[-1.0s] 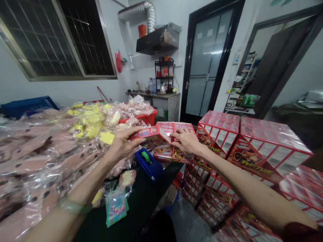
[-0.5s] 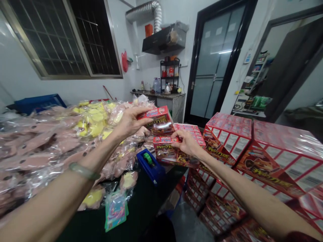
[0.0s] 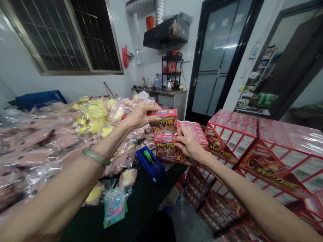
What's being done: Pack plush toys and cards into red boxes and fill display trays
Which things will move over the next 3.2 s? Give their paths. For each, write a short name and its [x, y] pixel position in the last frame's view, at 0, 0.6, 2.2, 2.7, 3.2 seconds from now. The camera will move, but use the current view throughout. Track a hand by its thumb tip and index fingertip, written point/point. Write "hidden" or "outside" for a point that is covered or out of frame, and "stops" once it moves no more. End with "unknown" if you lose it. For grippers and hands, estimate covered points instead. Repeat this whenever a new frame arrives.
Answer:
red printed toy box: [164, 122] [168, 134] hidden hidden hidden
stack of red toy boxes: [180, 144] [180, 144] [178, 141] [186, 132] [74, 220]
left hand: [162, 119]/[165, 113] [172, 138]/[171, 129] [166, 122]/[163, 119] [164, 107]/[162, 107] unknown
right hand: [175, 142]/[173, 142] [171, 143]/[170, 126] [190, 155]/[204, 152] [192, 140]/[205, 139] [57, 171]/[91, 147]

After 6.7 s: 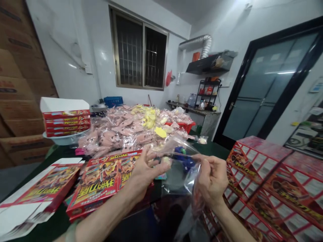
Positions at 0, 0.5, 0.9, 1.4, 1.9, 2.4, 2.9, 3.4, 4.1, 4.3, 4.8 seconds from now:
clear plastic bag: [181, 171] [202, 197] [199, 200] [191, 206] [192, 192] [197, 193] [199, 212] [164, 221] outside [78, 240] outside
blue tape dispenser: [184, 157] [184, 157] [184, 157] [184, 158] [205, 138] [193, 161] [193, 161] [189, 166] stops
left hand: [171, 162]/[163, 153] [202, 182]/[192, 193] [187, 185]/[184, 196] [181, 179]/[177, 195] [182, 170]/[181, 181] [184, 169]/[186, 177] [183, 195]/[181, 211] unknown
right hand: [200, 162]/[200, 159] [226, 189]/[207, 190] [216, 180]/[219, 191] [180, 163]/[184, 147] [206, 142]/[212, 129] [197, 166]/[193, 150] [197, 167]/[194, 155] [174, 158]/[172, 143] [95, 196]/[105, 206] [98, 194]/[105, 202] [82, 203]/[82, 204]

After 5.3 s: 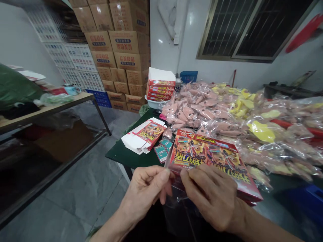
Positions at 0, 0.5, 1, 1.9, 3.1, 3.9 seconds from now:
clear plastic bag: [181, 205] [182, 207] [187, 208] [190, 201] [189, 213] [191, 209]
left hand: [167, 172]/[175, 188] [174, 169]/[179, 176] [184, 175]/[186, 189] [182, 172]/[193, 174] [182, 176]/[189, 184] [182, 175]/[192, 181]
right hand: [192, 188]/[180, 180] [185, 175]/[177, 170] [189, 167]/[188, 177] [189, 167]/[193, 176] [191, 171]/[188, 179] [194, 172]/[189, 176]

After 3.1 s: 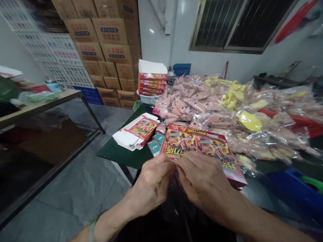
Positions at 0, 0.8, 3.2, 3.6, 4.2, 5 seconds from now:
clear plastic bag: [178, 205] [179, 201] [185, 202] [188, 197] [199, 185] [194, 162]
left hand: [172, 170]/[179, 177] [172, 169]/[181, 174] [163, 146]/[163, 141] [168, 149]/[163, 141] [168, 148]/[160, 138] [172, 121]/[168, 123]

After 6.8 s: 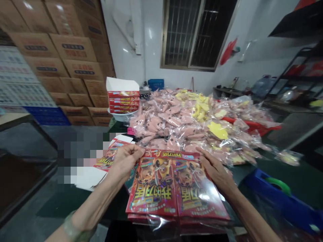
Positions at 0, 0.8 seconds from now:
right hand: [198, 156]/[195, 147] [193, 150]/[198, 157]

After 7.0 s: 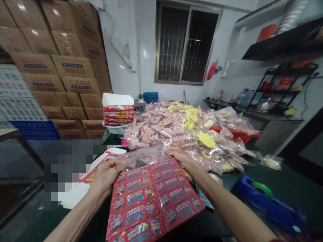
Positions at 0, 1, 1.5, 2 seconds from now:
stack of red toy boxes: [153, 200] [148, 185] [146, 179] [146, 179]
clear plastic bag: [149, 171] [138, 163] [134, 160] hidden
thin clear plastic strip: hidden [184, 141] [299, 166] [274, 186]
right hand: [164, 152]/[168, 153] [200, 128]/[198, 128] [315, 161]/[314, 162] [293, 229]/[274, 212]

